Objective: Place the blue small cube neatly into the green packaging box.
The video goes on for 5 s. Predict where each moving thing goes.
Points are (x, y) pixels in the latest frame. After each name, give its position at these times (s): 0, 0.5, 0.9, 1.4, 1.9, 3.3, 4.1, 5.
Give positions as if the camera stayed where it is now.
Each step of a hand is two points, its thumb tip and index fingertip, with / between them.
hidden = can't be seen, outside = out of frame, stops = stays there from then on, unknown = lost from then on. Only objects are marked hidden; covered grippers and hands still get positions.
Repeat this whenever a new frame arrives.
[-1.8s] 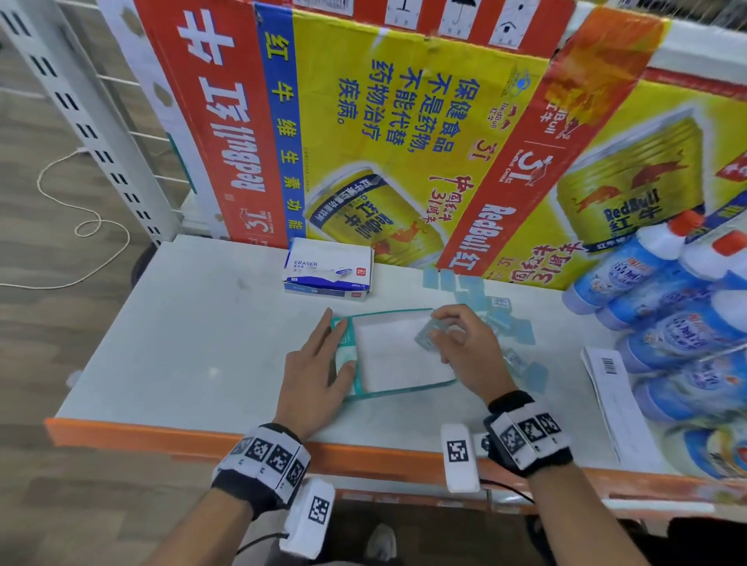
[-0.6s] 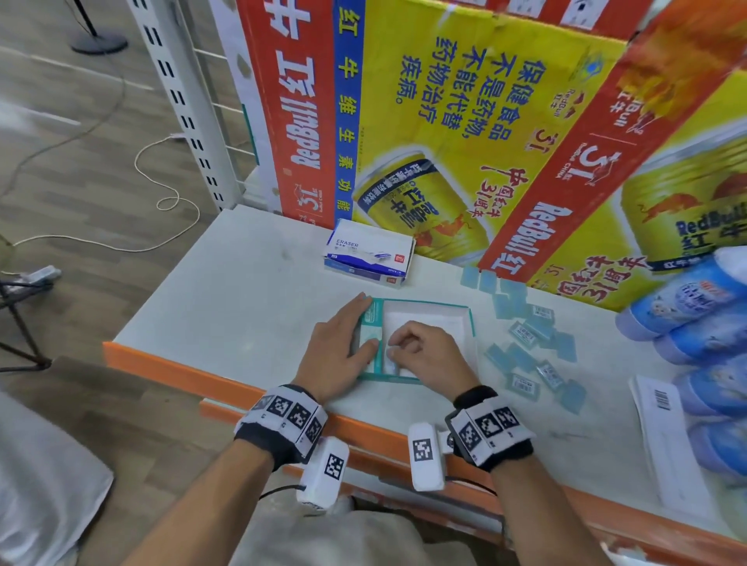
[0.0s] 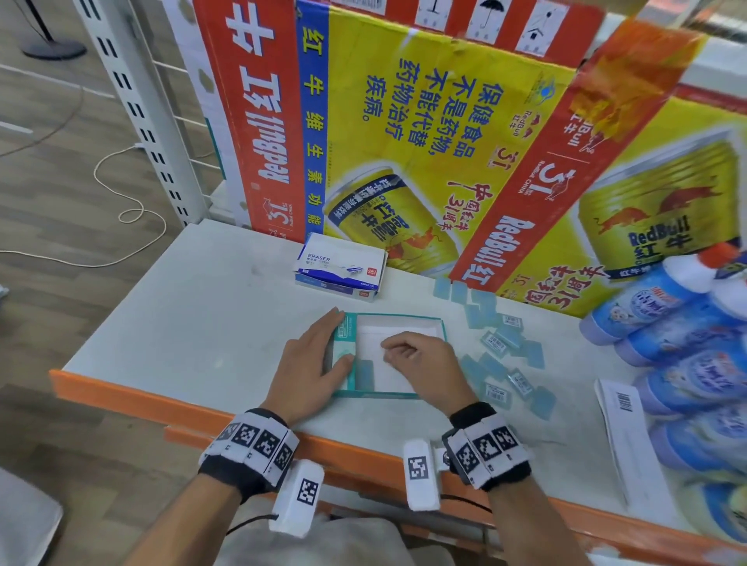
small blue eraser block: (473, 369) (471, 360) (421, 340) (371, 338) (365, 345) stops
small blue eraser block: (494, 368) (494, 368) (494, 368) (494, 368) (494, 368) (441, 335) (384, 374) (384, 378)
right hand: (392, 352)/(384, 346) (463, 365)/(464, 357) (412, 345)/(410, 334) (376, 327)/(369, 322) (373, 340)/(360, 330) (440, 338)/(433, 320) (387, 364)/(380, 359) (424, 329)/(419, 329)

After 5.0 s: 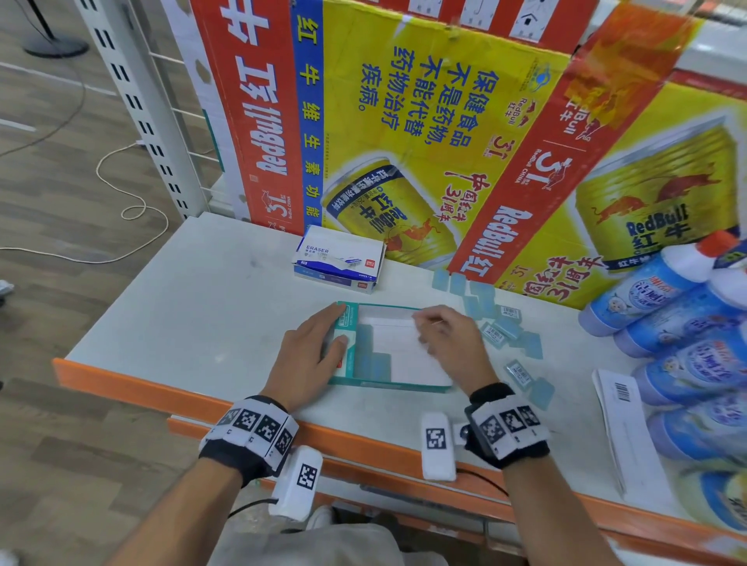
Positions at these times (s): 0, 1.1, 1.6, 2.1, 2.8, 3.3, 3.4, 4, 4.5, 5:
small blue eraser block: (473, 307) (406, 314) (383, 338) stops
small blue eraser block: (440, 280) (440, 280) (440, 280) (440, 280) (440, 280) (441, 293) (441, 297) (457, 299) (418, 340) (404, 366)
right hand: (421, 319)/(416, 319) (396, 321)/(399, 304) (381, 347)/(379, 334) (396, 343)/(379, 338) (449, 300)/(441, 276) (443, 301)/(440, 282) (441, 305)/(441, 287) (457, 307)/(453, 283) (405, 348)/(401, 331) (403, 370)/(391, 348)

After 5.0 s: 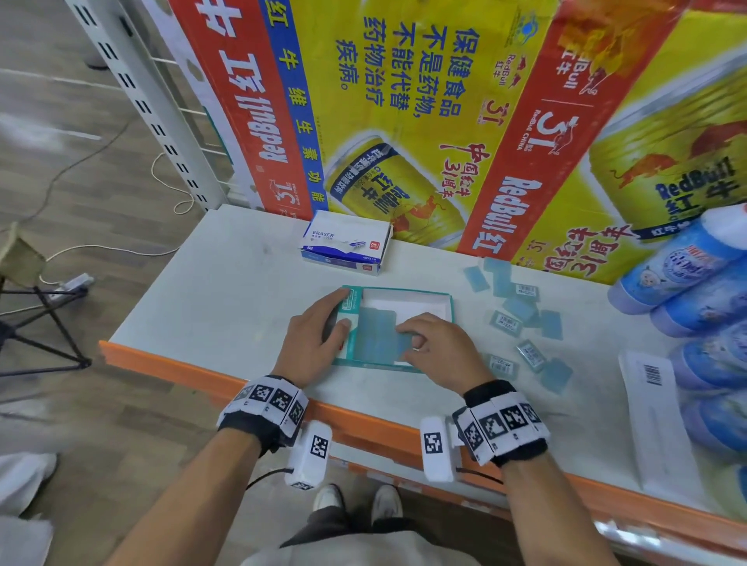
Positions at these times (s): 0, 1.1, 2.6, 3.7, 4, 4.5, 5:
small blue eraser block: (476, 279) (476, 279) (483, 286) (402, 323) stops
right hand: (406, 351)/(394, 329) (411, 344)/(406, 342) (490, 290)/(471, 275) (410, 315)/(404, 311) (409, 316)/(402, 311) (442, 291)/(433, 288) (487, 285)/(485, 276)

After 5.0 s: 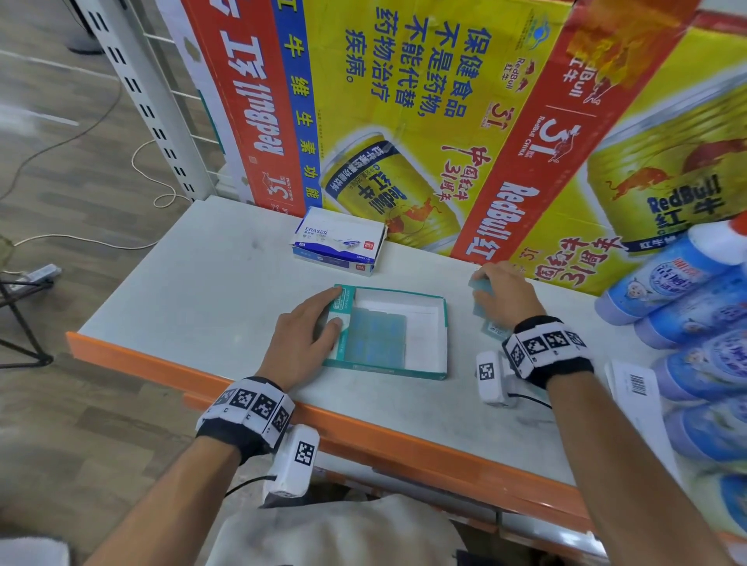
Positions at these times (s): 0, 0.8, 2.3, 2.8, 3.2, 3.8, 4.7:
small blue eraser block: (481, 284) (424, 316) (414, 357) stops
small blue eraser block: (494, 292) (494, 292) (494, 292) (481, 320) (438, 313) (415, 329) (416, 330)
right hand: (480, 291)/(478, 281) (432, 312)/(426, 303) (488, 312)/(478, 294) (474, 330)/(471, 315) (439, 305)/(435, 296) (422, 316)/(410, 313) (512, 316)/(499, 296)

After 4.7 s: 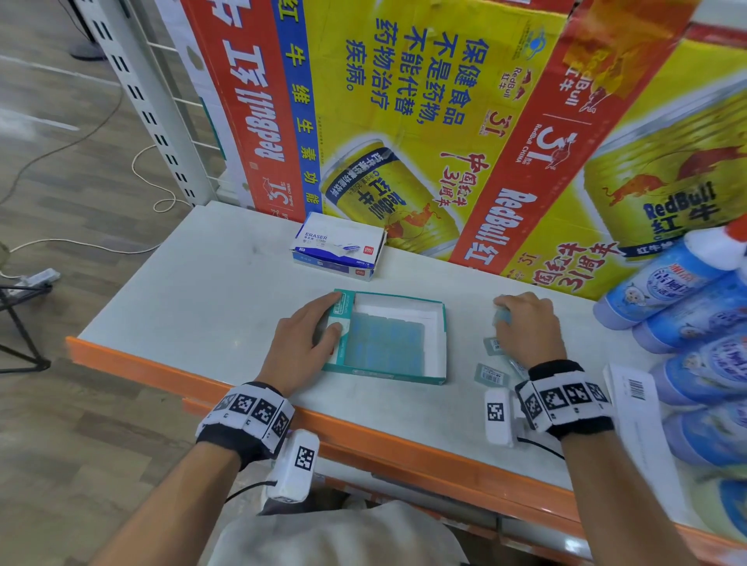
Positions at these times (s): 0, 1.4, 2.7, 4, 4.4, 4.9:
small blue eraser block: (503, 315) (354, 343) (370, 330) (380, 337) (370, 313) (360, 311)
right hand: (511, 321)/(498, 301) (361, 342)/(358, 335) (385, 330)/(375, 323) (391, 320)/(384, 319) (385, 297)/(375, 294) (365, 310)/(358, 307)

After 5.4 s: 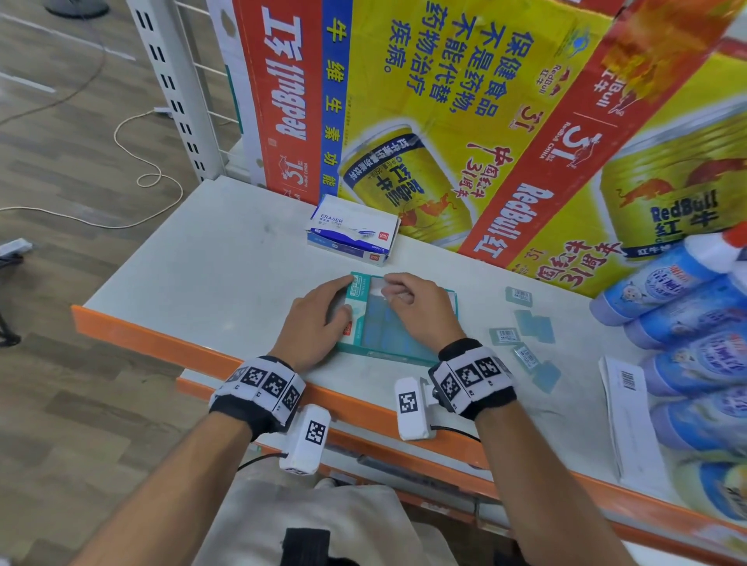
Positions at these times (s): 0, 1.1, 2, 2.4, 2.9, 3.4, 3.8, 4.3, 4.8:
small blue eraser block: (378, 289) (383, 309) stops
small blue eraser block: (504, 336) (498, 334) (488, 296) (469, 287) (400, 323) (394, 327) (396, 317) stops
small blue eraser block: (518, 296) (518, 296) (518, 296) (518, 296) (518, 296) (518, 296) (518, 296) (501, 300) (483, 304)
right hand: (395, 294)/(386, 279) (495, 340)/(503, 333) (472, 299)/(473, 285) (464, 286)/(457, 273) (410, 317)/(405, 308) (395, 325)/(392, 319) (403, 319)/(396, 311) (504, 301)/(506, 278) (490, 313)/(475, 298)

